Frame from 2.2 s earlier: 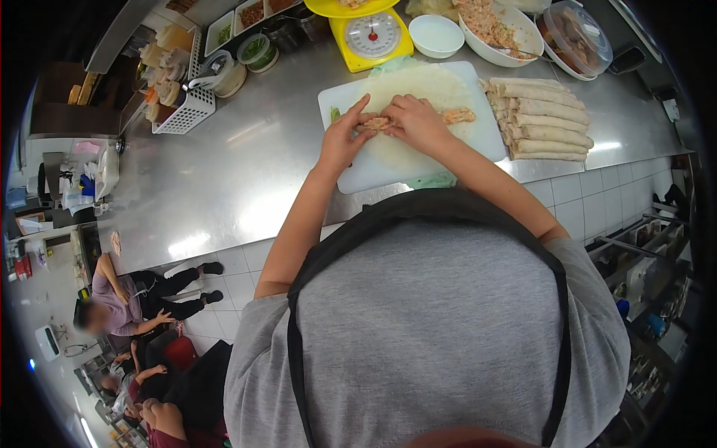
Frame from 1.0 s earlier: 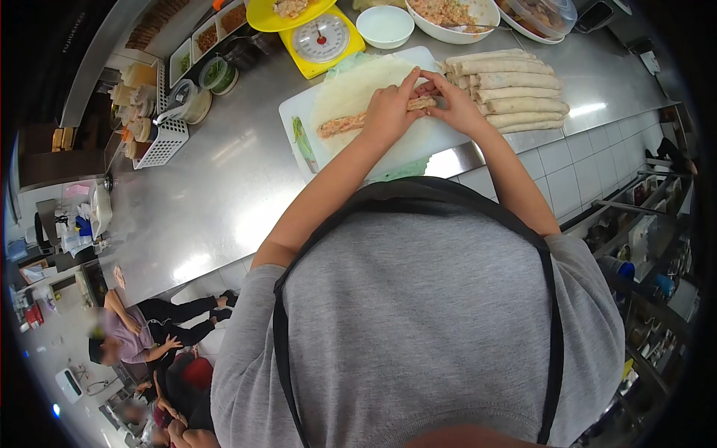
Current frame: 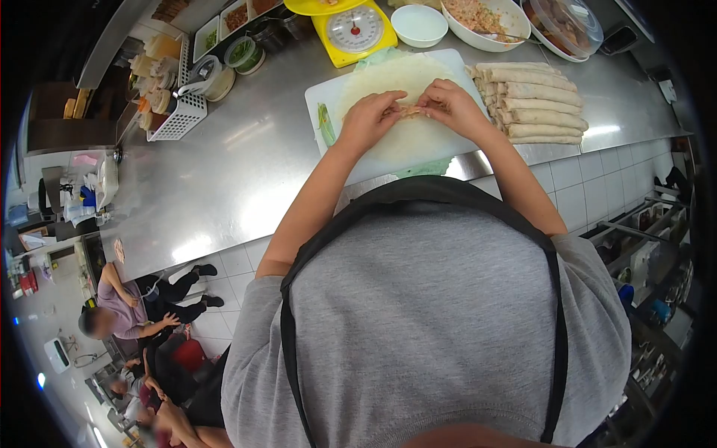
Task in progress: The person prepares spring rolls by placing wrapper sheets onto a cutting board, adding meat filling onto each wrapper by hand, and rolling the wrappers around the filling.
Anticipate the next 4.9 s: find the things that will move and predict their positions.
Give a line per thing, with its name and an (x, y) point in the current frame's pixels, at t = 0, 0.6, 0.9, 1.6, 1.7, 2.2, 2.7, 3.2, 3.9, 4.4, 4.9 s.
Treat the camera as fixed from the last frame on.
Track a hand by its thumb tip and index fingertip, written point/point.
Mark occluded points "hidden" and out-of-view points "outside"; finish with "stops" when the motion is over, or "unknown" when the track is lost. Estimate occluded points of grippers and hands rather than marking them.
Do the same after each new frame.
left hand: (397, 113)/(403, 91) (391, 117)/(382, 75) (392, 120)/(384, 77) (420, 112)/(417, 64) (425, 113)/(423, 66) (438, 115)/(431, 63) (440, 114)/(441, 71) (371, 124)/(363, 82) (353, 127)/(336, 87) (356, 126)/(342, 88) (369, 122)/(356, 81)
right hand: (425, 110)/(424, 102) (400, 115)/(396, 103) (401, 116)/(396, 105) (432, 111)/(427, 98) (433, 111)/(428, 101) (447, 113)/(441, 96) (462, 112)/(448, 94) (458, 110)/(446, 94) (357, 121)/(354, 112) (371, 100)/(370, 95) (377, 108)/(371, 105)

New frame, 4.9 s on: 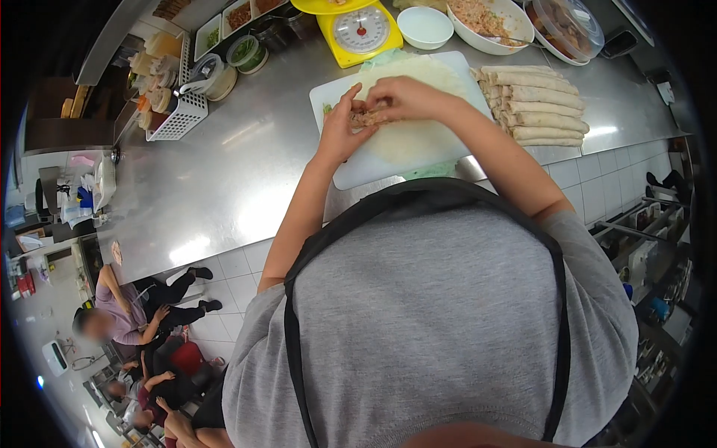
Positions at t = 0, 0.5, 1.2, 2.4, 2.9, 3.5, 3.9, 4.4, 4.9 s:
strip of pink meat filling: (403, 114) (404, 114) (409, 113) (416, 111) (416, 111) (416, 112) (417, 112) (417, 111) (406, 113)
left hand: (375, 123)/(363, 82) (383, 121)/(375, 81) (393, 115)/(385, 73) (420, 118)/(421, 74) (398, 116)/(385, 74) (376, 126)/(364, 90) (403, 112)/(395, 75) (443, 117)/(445, 78) (371, 126)/(366, 90)
right hand: (384, 110)/(378, 106) (398, 109)/(394, 105) (426, 105)/(422, 99) (447, 102)/(441, 96) (460, 99)/(455, 91) (480, 29)/(483, 22) (489, 48)/(494, 35) (450, 114)/(448, 100) (438, 114)/(436, 94)

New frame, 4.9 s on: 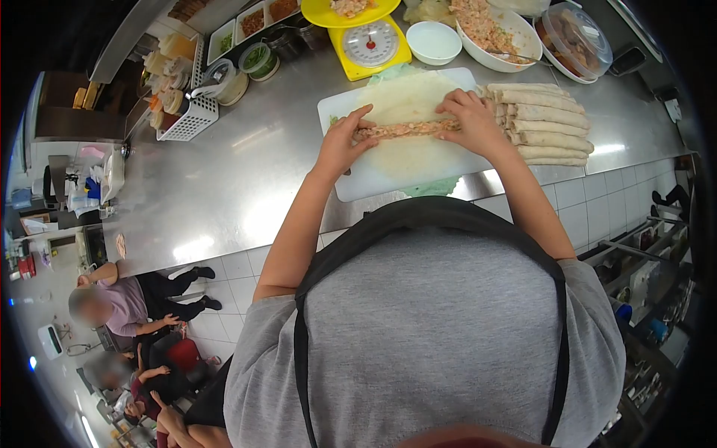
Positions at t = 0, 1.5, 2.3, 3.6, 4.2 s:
round pale spring roll wrapper: (411, 124) (411, 124) (417, 107) (413, 107) (408, 101)
left hand: (376, 140)/(373, 104) (398, 143)/(396, 108) (394, 131)/(389, 127) (396, 130)/(388, 120) (388, 110)/(375, 103)
right hand: (442, 131)/(441, 111) (449, 134)/(443, 114) (439, 144)/(437, 123) (437, 128)/(437, 120) (428, 100)/(431, 92)

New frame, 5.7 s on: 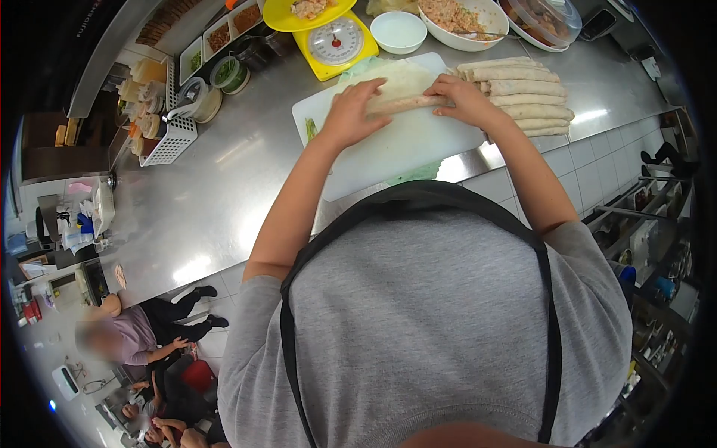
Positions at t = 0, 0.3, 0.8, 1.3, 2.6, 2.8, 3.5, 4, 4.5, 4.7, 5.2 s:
round pale spring roll wrapper: (392, 92) (381, 93) (387, 96) (386, 95) (381, 98) (382, 98) (386, 95) (382, 115) (389, 113) stops
left hand: (382, 115)/(382, 80) (421, 112)/(425, 73) (378, 122)/(382, 79) (364, 123)/(365, 84) (350, 130)/(341, 92) (380, 124)/(374, 82) (381, 121)/(378, 106) (369, 145)/(367, 127) (365, 146)/(359, 118) (413, 136)/(412, 96) (394, 140)/(398, 100)
right hand: (437, 110)/(428, 90) (434, 108)/(428, 90) (412, 114)/(408, 99) (381, 120)/(378, 105) (422, 111)/(420, 95) (392, 115)/(391, 99) (401, 117)/(399, 102) (396, 142)/(391, 124) (431, 131)/(426, 112) (437, 130)/(429, 113) (443, 130)/(432, 117)

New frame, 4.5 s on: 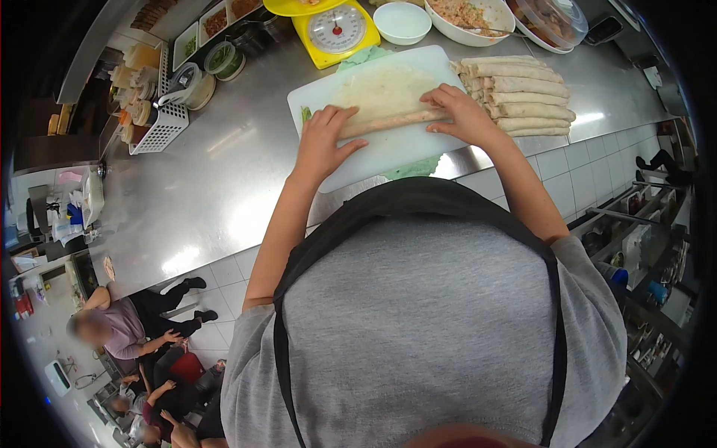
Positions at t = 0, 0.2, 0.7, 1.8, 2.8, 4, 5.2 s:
left hand: (364, 137)/(358, 108) (414, 129)/(415, 88) (393, 131)/(400, 91) (337, 133)/(319, 114) (326, 133)/(316, 116) (330, 135)/(322, 119) (352, 139)/(342, 115)
right hand: (432, 124)/(428, 104) (438, 123)/(431, 106) (444, 124)/(433, 110) (387, 39)/(396, 31) (376, 35)/(386, 18) (387, 35)/(400, 33) (429, 118)/(430, 99)

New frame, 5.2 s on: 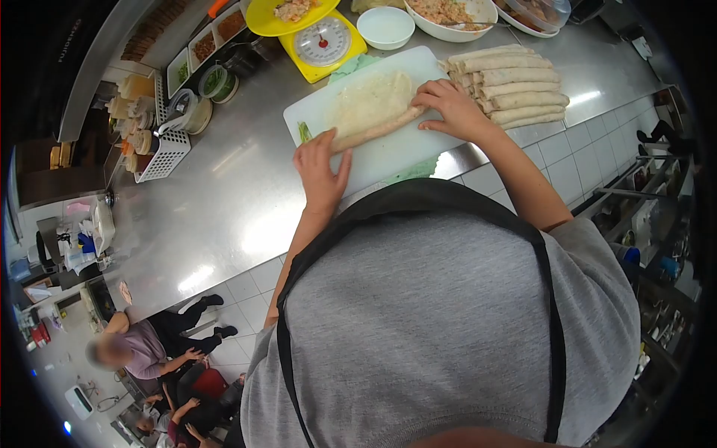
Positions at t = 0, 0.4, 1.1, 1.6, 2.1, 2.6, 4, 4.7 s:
left hand: (349, 149)/(336, 127) (400, 137)/(394, 105) (354, 159)/(336, 133) (339, 154)/(314, 133) (323, 152)/(300, 134) (378, 148)/(365, 109) (336, 135)/(329, 111) (370, 149)/(370, 119)
right hand: (422, 120)/(421, 102) (426, 114)/(426, 96) (385, 101)/(385, 72) (359, 102)/(368, 72) (330, 128)/(327, 106) (394, 135)/(387, 112) (425, 112)/(415, 102) (400, 138)/(378, 116)

